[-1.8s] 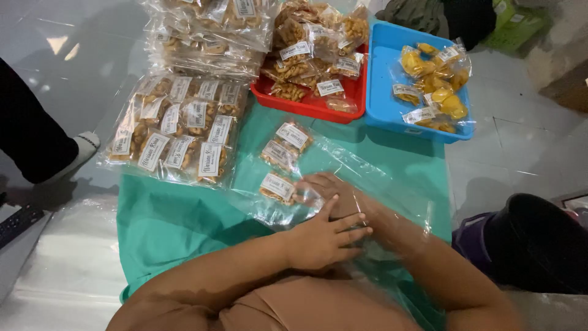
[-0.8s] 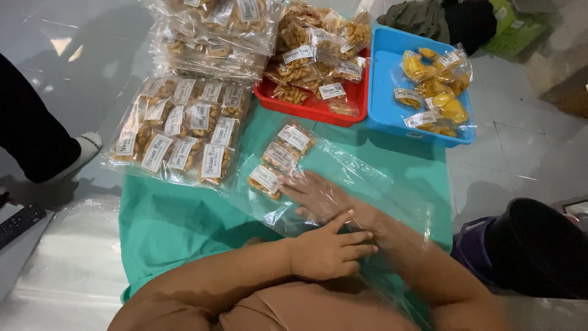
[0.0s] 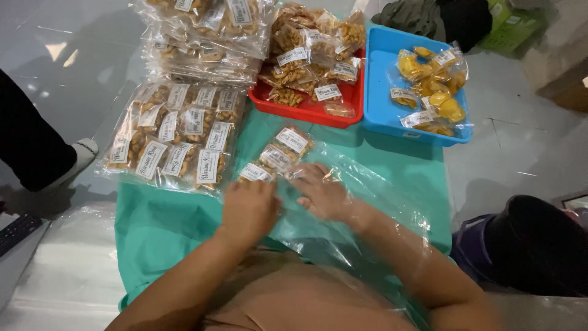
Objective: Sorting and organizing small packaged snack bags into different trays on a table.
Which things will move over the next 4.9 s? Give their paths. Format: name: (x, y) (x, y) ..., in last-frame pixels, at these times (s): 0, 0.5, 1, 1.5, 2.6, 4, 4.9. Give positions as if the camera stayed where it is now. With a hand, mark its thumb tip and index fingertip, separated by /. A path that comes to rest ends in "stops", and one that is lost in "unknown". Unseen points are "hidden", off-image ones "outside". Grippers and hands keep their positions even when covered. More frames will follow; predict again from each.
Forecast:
large clear plastic bag: (333, 200) (334, 201) (335, 204) (340, 205) (336, 203) (334, 193) (321, 177)
small labeled snack packet: (292, 141) (300, 141) (302, 141) (305, 141) (303, 139) (296, 135) (296, 135)
small labeled snack packet: (277, 159) (283, 155) (285, 155) (289, 156) (286, 155) (280, 151) (280, 151)
small labeled snack packet: (255, 175) (264, 174) (266, 175) (271, 176) (269, 173) (265, 168) (265, 169)
left hand: (277, 200)/(273, 188) (267, 204)/(264, 189) (270, 204)/(264, 181) (270, 204)/(264, 188) (269, 203)/(267, 192) (262, 204)/(270, 189) (262, 211)/(272, 186)
right hand: (294, 203)/(287, 180) (291, 192)/(284, 171) (292, 178)/(296, 180) (305, 184)/(302, 178) (296, 205)/(285, 200) (349, 198)/(339, 181) (357, 101)/(350, 96)

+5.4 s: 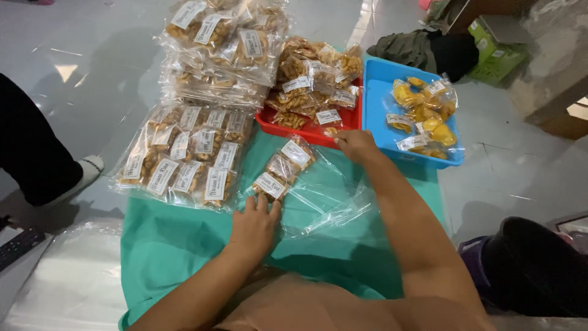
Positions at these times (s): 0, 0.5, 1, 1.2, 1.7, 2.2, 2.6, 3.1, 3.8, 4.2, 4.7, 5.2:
large clear plastic bag: (317, 195) (317, 195) (317, 195) (317, 195) (317, 195) (317, 195) (317, 195) (362, 215) (339, 222) (340, 224) (335, 222) (341, 223)
small labeled snack packet: (334, 134) (338, 134) (335, 202) (340, 207) (341, 210) (341, 203) (453, 261) (382, 268) (315, 225) (273, 212) (257, 211) (260, 210)
left hand: (270, 224)/(276, 205) (268, 226)/(275, 205) (323, 214)/(314, 182) (333, 212)/(336, 203) (332, 220)/(315, 181) (343, 214)/(336, 204) (359, 254)/(362, 242) (367, 284)/(379, 263) (380, 288)/(389, 271) (379, 292)/(389, 280) (375, 299)/(388, 283) (371, 290)/(383, 282)
right hand: (337, 139)/(333, 138) (345, 136)/(343, 136) (357, 186)/(353, 181) (377, 190)/(379, 168) (358, 214)/(352, 195) (356, 218)/(354, 202) (478, 274)/(472, 259) (396, 271)/(391, 261) (332, 227)/(326, 213) (292, 221)/(281, 201) (286, 220)/(274, 212) (293, 220)/(277, 208)

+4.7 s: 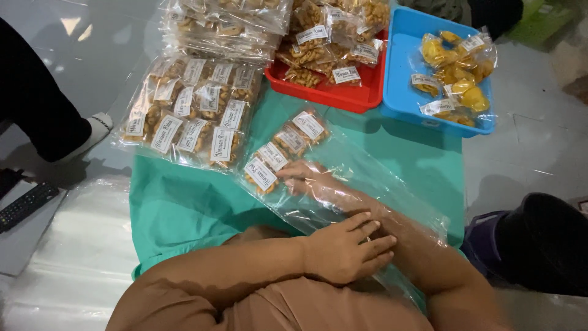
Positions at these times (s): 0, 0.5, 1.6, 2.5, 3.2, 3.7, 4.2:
large clear plastic bag: (342, 188) (347, 191) (329, 162) (349, 161) (340, 161) stops
left hand: (379, 268)/(394, 254) (375, 260)/(389, 252) (303, 191)/(309, 168) (308, 159)/(299, 127) (303, 163)/(295, 137) (306, 166)/(298, 138) (305, 163)/(297, 133)
right hand: (291, 185)/(278, 176) (298, 184)/(282, 172) (339, 141)/(332, 119) (410, 136)/(413, 118) (380, 165)/(387, 145) (363, 122)/(365, 105) (288, 59)/(289, 50)

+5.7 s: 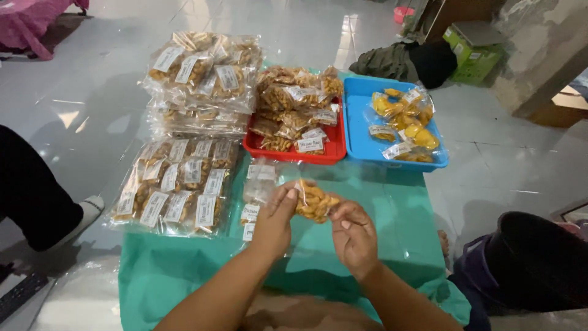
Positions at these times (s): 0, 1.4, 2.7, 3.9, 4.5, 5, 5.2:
small labeled snack packet: (315, 202) (323, 234) (463, 217) (360, 196) (310, 183) stops
left hand: (295, 190)/(305, 180) (321, 253)/(324, 223) (387, 251)/(386, 225) (390, 258)/(393, 225) (395, 269)/(400, 232) (316, 214)/(306, 190) (317, 218)/(308, 195)
right hand: (341, 221)/(336, 218) (339, 238)/(334, 226) (483, 216)/(494, 200) (380, 193)/(374, 190) (329, 192)/(315, 176) (336, 196)/(325, 193) (335, 201)/(321, 193)

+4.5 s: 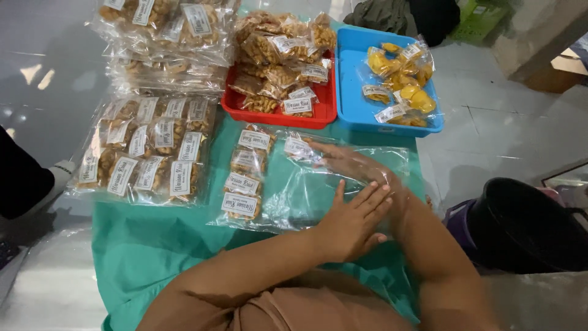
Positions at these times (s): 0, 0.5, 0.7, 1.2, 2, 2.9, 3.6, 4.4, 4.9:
large clear plastic bag: (308, 184) (316, 186) (316, 185) (313, 186) (323, 176) stops
small labeled snack packet: (300, 149) (302, 149) (300, 147) (288, 143) stops
small labeled snack packet: (298, 107) (298, 107) (298, 107) (298, 107) (298, 107) (298, 107) (298, 107) (319, 117) (325, 177)
left hand: (384, 238)/(393, 201) (306, 181)/(295, 156) (306, 186)/(297, 162) (306, 190)/(299, 169) (309, 180)/(298, 155) (308, 176)/(301, 157) (290, 108)/(284, 96) (307, 125)/(302, 116) (311, 177)/(308, 169)
right hand: (320, 158)/(305, 141) (327, 163)/(316, 159) (325, 168)/(311, 159) (315, 168)/(296, 154) (435, 170)/(435, 157) (395, 168)/(405, 155) (398, 168)/(413, 158) (396, 168)/(412, 157) (346, 193)/(343, 164)

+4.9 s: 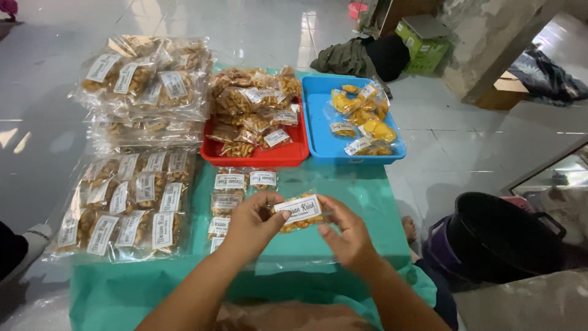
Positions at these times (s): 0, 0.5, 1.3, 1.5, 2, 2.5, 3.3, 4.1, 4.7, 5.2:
large clear plastic bag: (299, 216) (299, 216) (299, 216) (299, 216) (299, 216) (299, 216) (293, 214) (282, 217) stops
small labeled snack packet: (300, 211) (313, 221) (316, 218) (312, 222) (316, 218) (385, 187) (383, 186) (294, 198) (279, 200) (260, 201)
left hand: (287, 213)/(284, 205) (301, 222)/(297, 200) (308, 229)/(307, 211) (308, 230)/(300, 199) (301, 214)/(303, 205) (339, 228)/(332, 205) (332, 219)/(324, 195) (337, 221)/(330, 192) (285, 224)/(277, 207) (287, 227)/(278, 207)
right hand: (320, 224)/(315, 197) (318, 236)/(321, 206) (316, 236)/(318, 206) (323, 234)/(319, 218) (327, 231)/(326, 210) (396, 198)/(405, 187) (389, 192)/(394, 191) (333, 202)/(317, 186) (287, 202)/(290, 189) (291, 200)/(279, 195)

